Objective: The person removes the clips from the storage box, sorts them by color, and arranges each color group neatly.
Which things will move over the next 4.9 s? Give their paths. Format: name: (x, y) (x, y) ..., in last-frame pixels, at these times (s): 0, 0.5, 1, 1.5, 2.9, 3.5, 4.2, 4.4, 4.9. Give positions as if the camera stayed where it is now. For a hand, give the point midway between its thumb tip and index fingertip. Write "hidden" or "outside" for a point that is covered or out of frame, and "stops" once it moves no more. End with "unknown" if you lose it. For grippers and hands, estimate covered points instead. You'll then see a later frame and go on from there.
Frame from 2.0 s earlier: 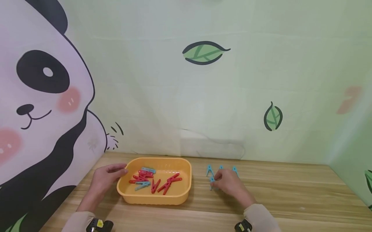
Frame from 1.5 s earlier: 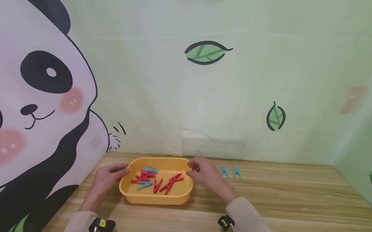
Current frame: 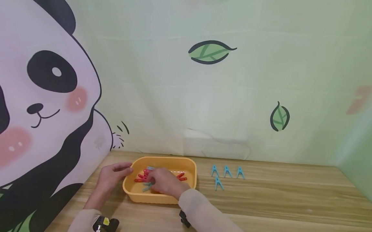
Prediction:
blue clip: (148, 186) (150, 185) (167, 172) (205, 169) (230, 184) stops
right hand: (150, 180) (152, 179) (166, 169) (201, 165) (227, 178) (226, 174) (225, 176) (225, 172) (200, 162)

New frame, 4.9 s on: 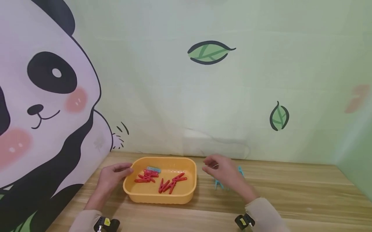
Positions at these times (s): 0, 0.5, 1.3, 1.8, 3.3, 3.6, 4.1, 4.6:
blue clip: (153, 169) (153, 169) (153, 169) (153, 172) (166, 164) (182, 162) (215, 170) (235, 179)
right hand: (200, 162) (168, 165) (153, 167) (155, 170) (168, 161) (185, 160) (214, 167) (232, 175)

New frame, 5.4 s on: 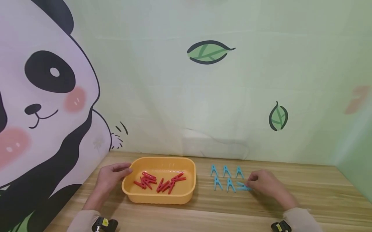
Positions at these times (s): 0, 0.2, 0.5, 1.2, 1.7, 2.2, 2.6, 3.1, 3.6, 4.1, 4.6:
red clip: (178, 178) (178, 178) (178, 178) (178, 178) (178, 178) (178, 178) (178, 178) (178, 178) (177, 177) (175, 177) (179, 169)
right hand: (240, 179) (238, 179) (238, 179) (238, 177) (236, 177) (234, 170) (206, 162) (179, 166) (174, 172) (174, 173) (177, 165)

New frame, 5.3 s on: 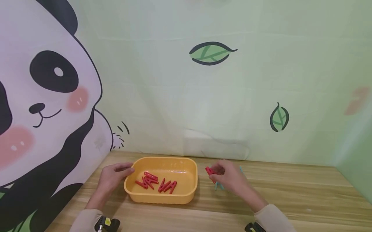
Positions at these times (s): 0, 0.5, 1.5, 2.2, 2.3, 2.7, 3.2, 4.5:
red clip: (211, 172) (221, 187) (223, 198) stops
right hand: (206, 170) (216, 183) (218, 191) (215, 183) (211, 178) (189, 170) (173, 178) (168, 181)

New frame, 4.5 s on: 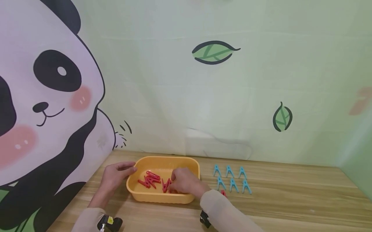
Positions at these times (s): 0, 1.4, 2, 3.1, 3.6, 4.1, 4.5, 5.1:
red clip: (173, 187) (196, 172) (227, 181) (237, 197) stops
right hand: (170, 181) (192, 170) (220, 179) (229, 191) (229, 191) (229, 190) (219, 176) (180, 170)

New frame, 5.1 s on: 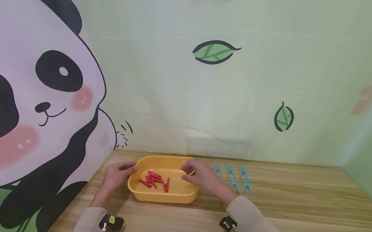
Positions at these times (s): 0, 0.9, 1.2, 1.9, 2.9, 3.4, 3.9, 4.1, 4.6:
red clip: (166, 185) (166, 185) (164, 185) (163, 187) (198, 169) (232, 178) (249, 190) (251, 196) (251, 198)
right hand: (180, 170) (166, 179) (166, 179) (164, 182) (195, 168) (226, 176) (242, 188) (245, 192) (244, 194)

